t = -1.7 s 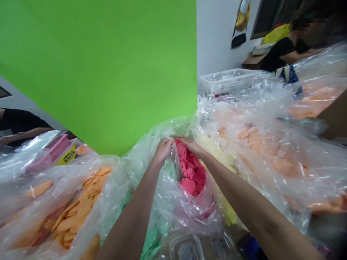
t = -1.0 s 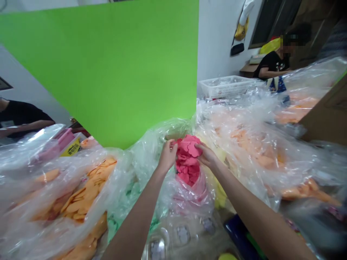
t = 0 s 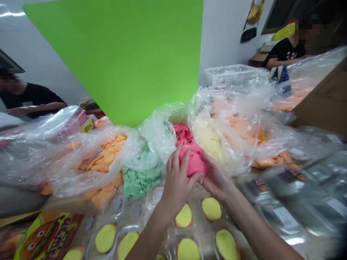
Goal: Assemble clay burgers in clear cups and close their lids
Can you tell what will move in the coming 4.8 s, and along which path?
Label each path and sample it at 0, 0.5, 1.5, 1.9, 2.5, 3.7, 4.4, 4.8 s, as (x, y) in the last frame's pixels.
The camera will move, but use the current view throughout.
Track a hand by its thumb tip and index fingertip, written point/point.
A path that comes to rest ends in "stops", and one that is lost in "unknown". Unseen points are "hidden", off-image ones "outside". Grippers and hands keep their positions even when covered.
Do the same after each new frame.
stack of pink clay slices: (193, 160) (198, 209) (221, 196) (201, 206) (201, 205) (172, 249) (179, 233) (189, 221)
left hand: (197, 169)/(190, 150) (195, 221)/(197, 216) (189, 223)/(192, 218) (189, 221)/(187, 209) (159, 220)/(162, 214) (159, 257)/(158, 250) outside outside
right hand: (200, 151)/(192, 151) (202, 199)/(196, 197) (221, 198)/(223, 187) (205, 210)/(203, 201) (199, 214)/(200, 202) (181, 236)/(172, 234) (185, 218)/(178, 220) (197, 209)/(191, 207)

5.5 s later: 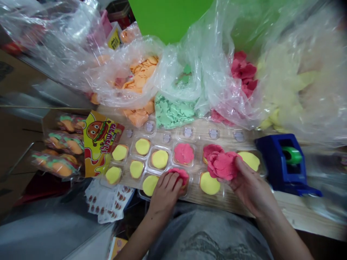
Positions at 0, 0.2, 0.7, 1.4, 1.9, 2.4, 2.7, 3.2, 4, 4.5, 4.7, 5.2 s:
stack of pink clay slices: (223, 165) (223, 166) (223, 164) (219, 166) (216, 170) (202, 173) (200, 171) (184, 171) (177, 173) hidden hidden hidden
pink clay slice: (179, 178) (180, 177) (182, 180) (180, 181) (183, 184) (179, 182) stops
pink clay slice: hidden hidden hidden hidden hidden (189, 183) (161, 159) (157, 158) stops
left hand: (182, 187)/(184, 181) (181, 185)/(185, 183) (183, 191)/(186, 189) (175, 179)/(174, 173) (190, 193)/(192, 178) (181, 175)/(180, 168) (158, 157)/(159, 149) (174, 172)/(176, 168) (170, 167)/(173, 161) (250, 157)/(253, 157) (263, 142)/(266, 142) (244, 84)/(242, 79)
right hand: (236, 158)/(228, 155) (237, 159)/(228, 155) (235, 158)/(228, 154) (231, 160)/(225, 157) (233, 162)/(219, 157) (212, 167)/(205, 164) (207, 168)/(205, 165) (198, 157)/(186, 155) (186, 169)/(183, 155) (255, 163)/(257, 152) (267, 162)/(262, 152) (261, 92)/(261, 88)

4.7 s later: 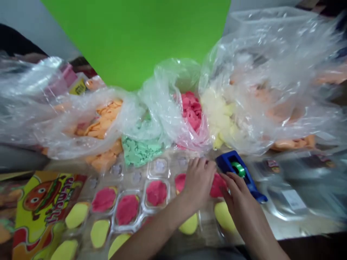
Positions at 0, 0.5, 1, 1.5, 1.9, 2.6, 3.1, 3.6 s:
stack of pink clay slices: hidden hidden (194, 108) (196, 108) (209, 133) (216, 184) (193, 195) (183, 190)
left hand: (213, 165)/(217, 164) (193, 116)/(192, 113) (195, 130)/(193, 114) (196, 106)/(192, 99) (209, 140)/(211, 124) (189, 210)/(191, 204) (192, 210)/(193, 205) (117, 245)/(122, 244)
right hand: (222, 182)/(218, 172) (205, 122)/(205, 118) (197, 109)/(196, 107) (213, 100)/(199, 104) (223, 122)/(208, 121) (227, 170)/(218, 167) (202, 185)/(194, 177) (188, 188)/(187, 182)

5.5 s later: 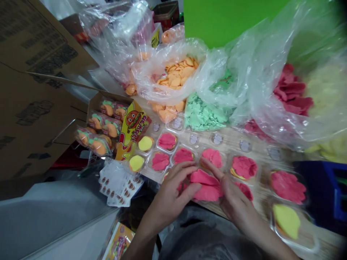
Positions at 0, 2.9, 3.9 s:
stack of pink clay slices: (206, 186) (297, 104) hidden
left hand: (194, 186)/(199, 173) (130, 161)/(129, 155) (242, 133)/(244, 130)
right hand: (215, 177)/(203, 161) (287, 109)/(289, 107) (322, 223)/(301, 205)

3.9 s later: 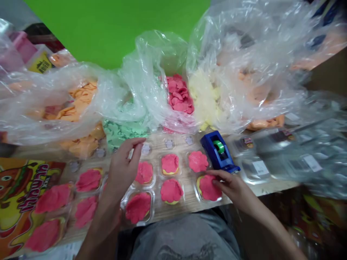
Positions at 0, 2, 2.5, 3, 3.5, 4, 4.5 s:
pink clay slice: (210, 187) hidden hidden (203, 190) stops
bunch of green clay leaves: hidden (147, 85) (141, 85) (159, 142) (185, 166) (170, 176) (198, 168)
green clay leaf: hidden hidden hidden hidden (129, 160) (140, 170) (140, 170)
left hand: (140, 146)/(144, 142) (155, 81)/(154, 81) (139, 77)/(141, 79) (152, 135)/(150, 120) (121, 167)/(123, 158) (150, 186)/(150, 166) (157, 166)/(154, 153)
right hand: (214, 180)/(205, 174) (162, 88)/(162, 81) (158, 82)/(159, 75) (160, 123)/(150, 124) (183, 157)/(178, 149) (174, 163)/(167, 158) (198, 159)/(192, 155)

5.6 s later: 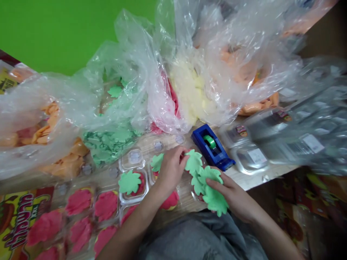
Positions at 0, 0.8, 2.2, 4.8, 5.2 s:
bunch of green clay leaves: (210, 188) (219, 198) (229, 197) hidden hidden
green clay leaf: (194, 162) (192, 154) (192, 154) (192, 154) hidden
green clay leaf: hidden (163, 188) (168, 187) hidden (111, 236)
bunch of green clay leaves: hidden hidden hidden (103, 90) (79, 142)
left hand: (190, 157)/(190, 155) (163, 214)/(172, 204) (172, 208)/(174, 204) (99, 85)/(102, 86) (63, 150)/(79, 139)
right hand: (207, 177)/(202, 170) (212, 194)/(210, 189) (217, 189)/(213, 178) unknown

